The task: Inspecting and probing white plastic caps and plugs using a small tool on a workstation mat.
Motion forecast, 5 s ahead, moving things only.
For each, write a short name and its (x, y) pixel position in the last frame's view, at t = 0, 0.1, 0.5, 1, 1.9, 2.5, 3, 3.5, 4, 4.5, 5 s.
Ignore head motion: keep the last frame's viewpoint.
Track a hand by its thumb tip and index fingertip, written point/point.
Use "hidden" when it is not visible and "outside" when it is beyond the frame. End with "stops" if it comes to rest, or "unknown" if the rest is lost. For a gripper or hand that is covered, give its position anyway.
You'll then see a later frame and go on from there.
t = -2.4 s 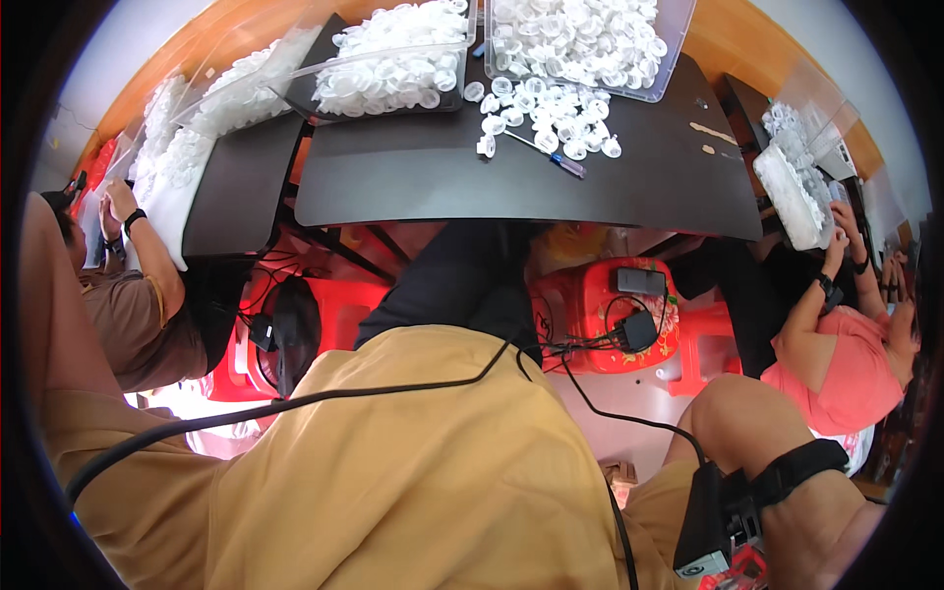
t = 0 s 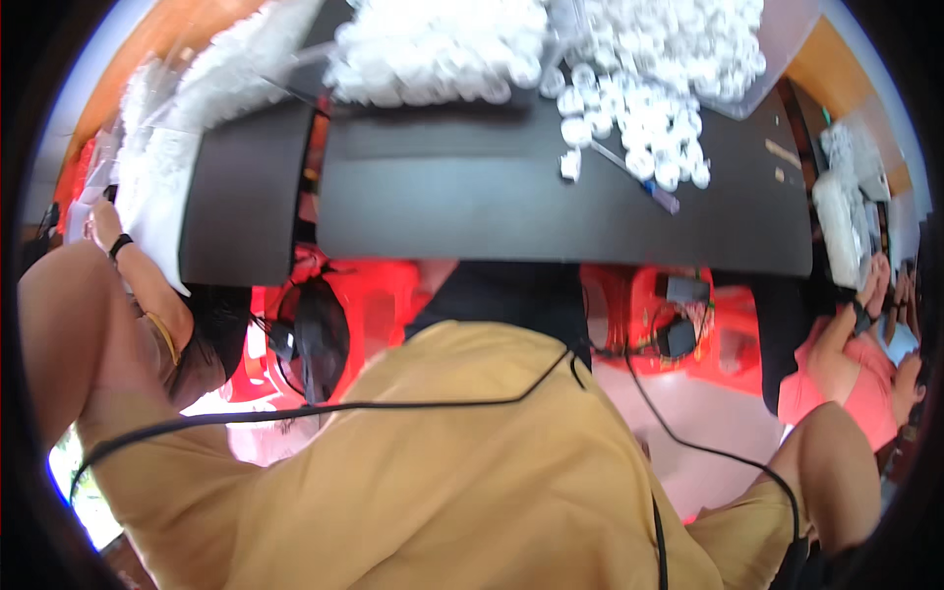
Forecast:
black foam mat: (317, 52) (317, 52) (317, 52) (317, 52) (354, 16) (361, 11) (362, 4) outside outside outside outside

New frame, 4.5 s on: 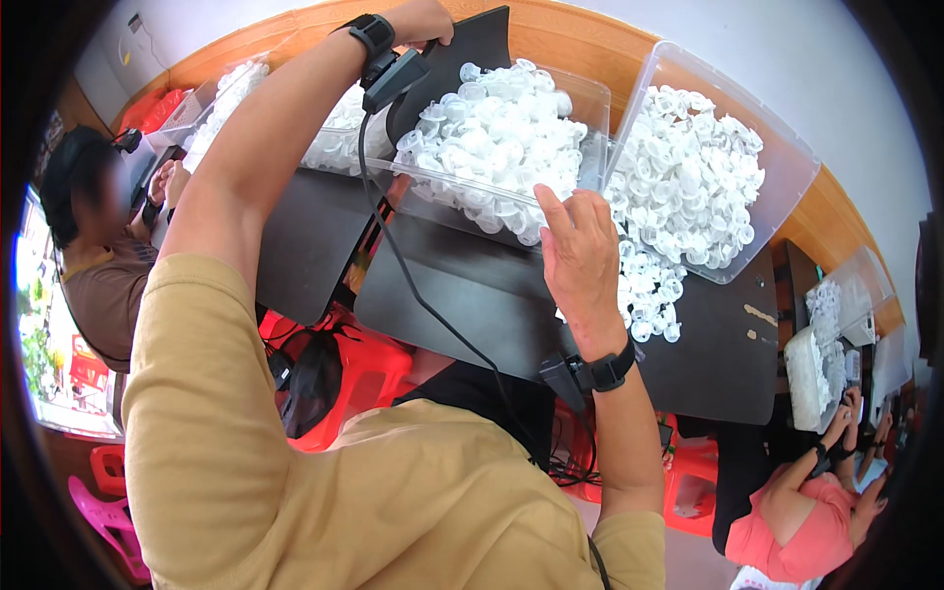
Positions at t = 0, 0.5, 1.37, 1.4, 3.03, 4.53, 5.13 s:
black foam mat: (450, 71) (449, 53) (448, 55) (448, 55) (540, 197) (555, 421) (560, 414)
small blue-handled screwdriver: (639, 353) (639, 353) (639, 353) (639, 353) (639, 353) (639, 353) (615, 330)
left hand: (439, 38)/(442, 42) (431, 17)/(424, 18) outside outside outside (455, 349)/(476, 343) (473, 352)/(493, 343)
right hand: (552, 226)/(543, 190) (549, 227)/(541, 189) (550, 228)/(545, 189) (550, 228)/(544, 189) (738, 342)/(748, 302) (688, 390)/(683, 371) (643, 348)/(639, 334)

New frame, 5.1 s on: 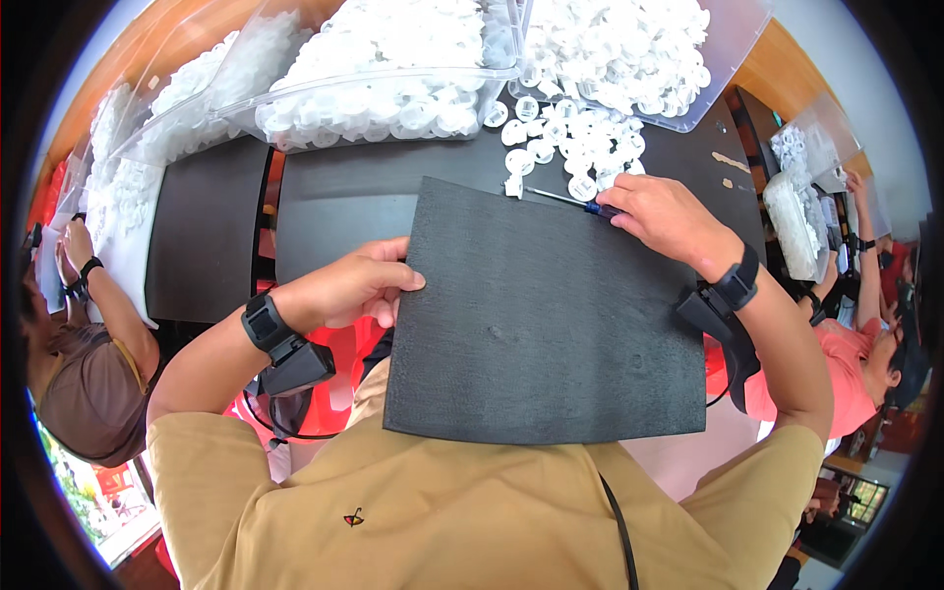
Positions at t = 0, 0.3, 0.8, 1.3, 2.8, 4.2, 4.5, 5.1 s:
black foam mat: (546, 317) (555, 302) (576, 276) (586, 261) (597, 259) (598, 246) stops
small blue-handled screwdriver: (581, 204) (599, 193) (691, 210) (678, 206) (708, 146) stops
white plastic cap: hidden hidden hidden hidden hidden (615, 169) (625, 188) (625, 188)
left hand: (421, 278)/(443, 258) (432, 268)/(451, 254) (456, 240)/(469, 231) (484, 224)/(490, 222) (557, 263)/(587, 236) (574, 249)/(599, 211) (580, 242)/(601, 203) (583, 242)/(602, 201)
right hand: (617, 216)/(607, 201) (631, 204)/(630, 194) (684, 231)/(688, 214) (675, 217)/(677, 210) (680, 157)/(692, 126) (623, 179)/(617, 141) (619, 155)/(633, 101) (635, 163)/(634, 136)

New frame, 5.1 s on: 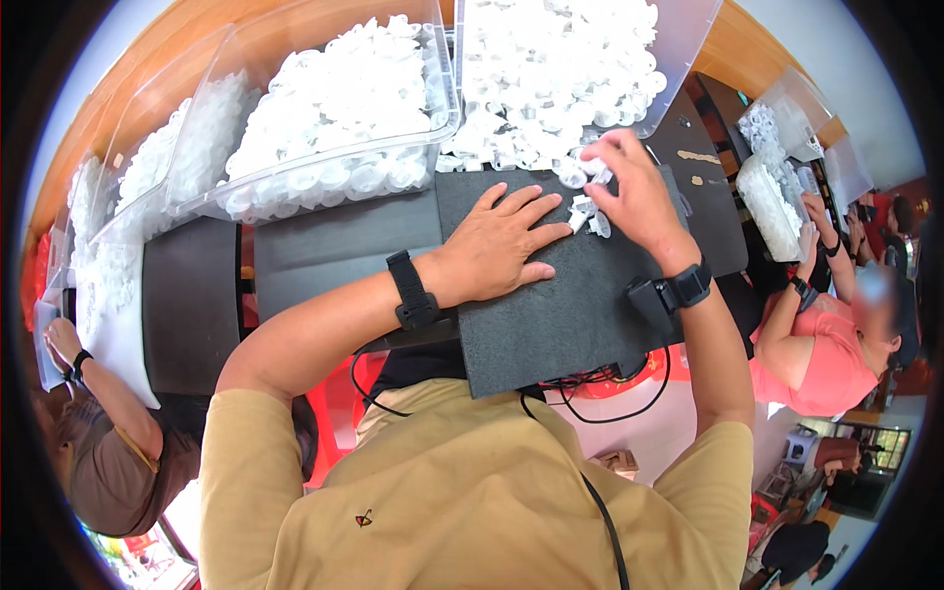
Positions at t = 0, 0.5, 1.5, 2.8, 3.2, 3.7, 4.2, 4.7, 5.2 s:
small blue-handled screwdriver: (671, 183) (673, 177) (628, 309) (499, 245) (530, 250) (579, 270) (552, 296) (540, 279) (542, 267)
white plastic cap: (577, 220) (577, 220) (498, 277) (508, 238) (499, 233) hidden hidden hidden hidden
white plastic cap: (597, 171) (573, 264) (573, 264) hidden hidden (571, 265) (526, 260) stops
left hand: (552, 273)/(567, 228) (536, 262)/(553, 228) (497, 270)/(510, 254) (500, 245)/(511, 220) (492, 243)/(502, 215) (334, 139)/(337, 88) (526, 268)/(536, 233) stops
right hand: (597, 184)/(592, 156) (678, 175)/(680, 159) (635, 294)/(627, 278) (528, 229)/(521, 231) (551, 235)/(551, 212) (583, 273)/(586, 252) (548, 271)/(552, 253) (543, 250)/(540, 235) (553, 250)/(551, 235)

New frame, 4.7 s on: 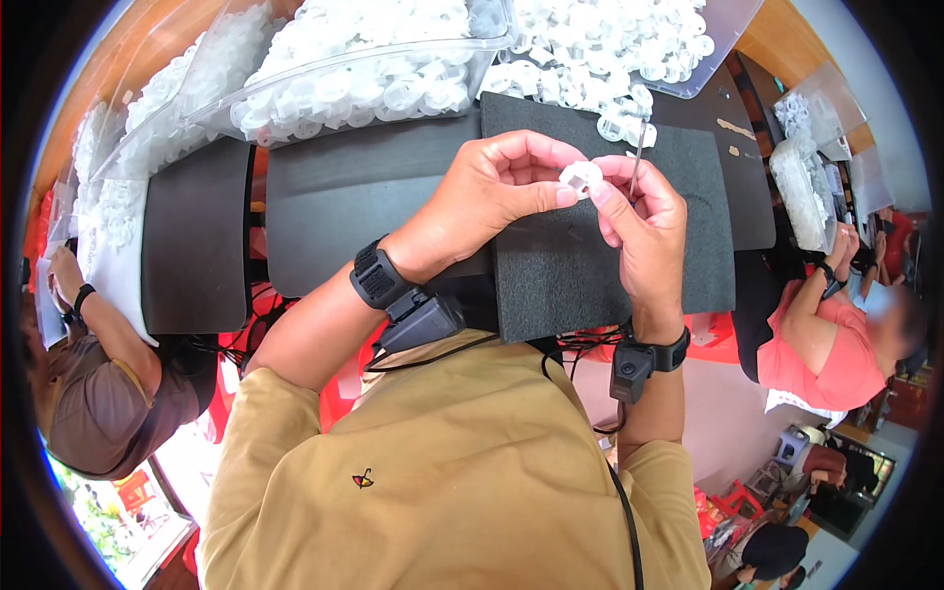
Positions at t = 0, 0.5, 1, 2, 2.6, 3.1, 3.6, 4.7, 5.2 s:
small blue-handled screwdriver: (636, 174) (643, 173) (649, 173) (590, 202) (592, 194) (589, 193) (584, 189) (570, 194) (572, 183)
white plastic cap: (581, 180) (584, 184) (589, 192) (556, 171) (556, 170) (556, 172) (557, 177) (551, 166) (550, 162)
left hand: (569, 195)/(576, 163) (569, 200)/(580, 168) (573, 205)/(584, 177) (554, 190)/(558, 160) (552, 184)/(557, 158) (553, 187)/(558, 160) (555, 193)/(562, 166) (546, 181)/(551, 151) (548, 180)/(551, 149)
right hand: (593, 184)/(589, 169) (603, 185)/(601, 171) (601, 191)/(602, 178) (600, 218)/(586, 173) (600, 206)/(583, 173) (592, 203)/(580, 176) (594, 206)/(580, 183) (577, 204)/(565, 184) (582, 197)/(573, 177)

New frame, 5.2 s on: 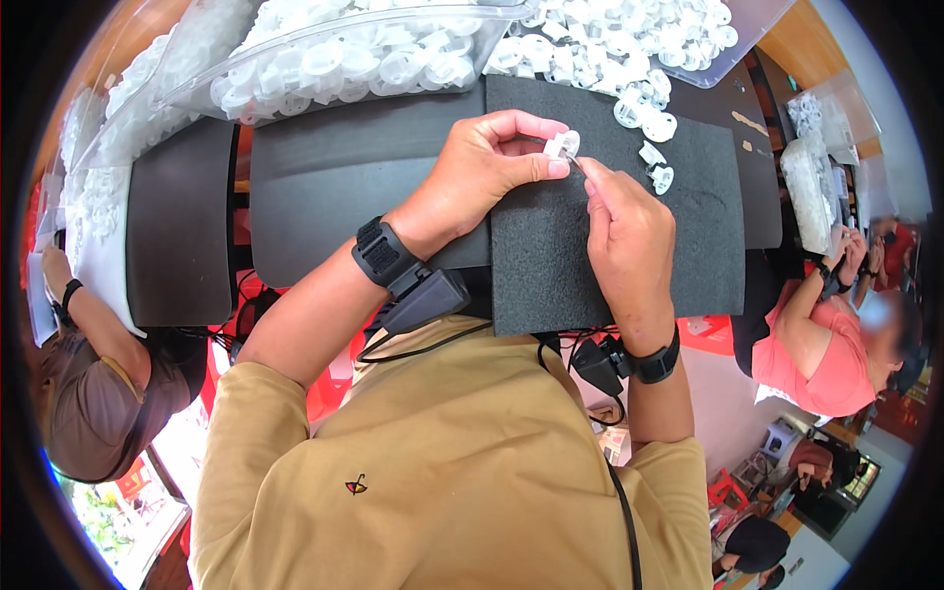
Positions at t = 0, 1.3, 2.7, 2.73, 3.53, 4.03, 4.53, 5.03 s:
small blue-handled screwdriver: (584, 171) (589, 172) (583, 165) (582, 165) (634, 147) (690, 123) (687, 186) (657, 174)
white plastic cap: (562, 147) (562, 162) (560, 151) (561, 153) (608, 142) hidden hidden hidden
white plastic cap: (661, 178) (661, 178) (661, 178) (661, 178) (661, 178) (661, 178) (654, 178) (610, 180)
left hand: (559, 167)/(563, 133) (558, 178)/(568, 149) (560, 169)/(563, 138) (560, 169)/(563, 139) (573, 177)/(574, 126) (575, 230)/(600, 179) (609, 212)/(619, 156) (596, 180)/(607, 167)
right hand: (595, 188)/(586, 165) (620, 192)/(603, 176) (602, 183)/(593, 170) (599, 183)/(591, 171) (615, 154)/(614, 115) (671, 138)/(684, 108) (643, 199)/(665, 168) (617, 183)/(623, 175)

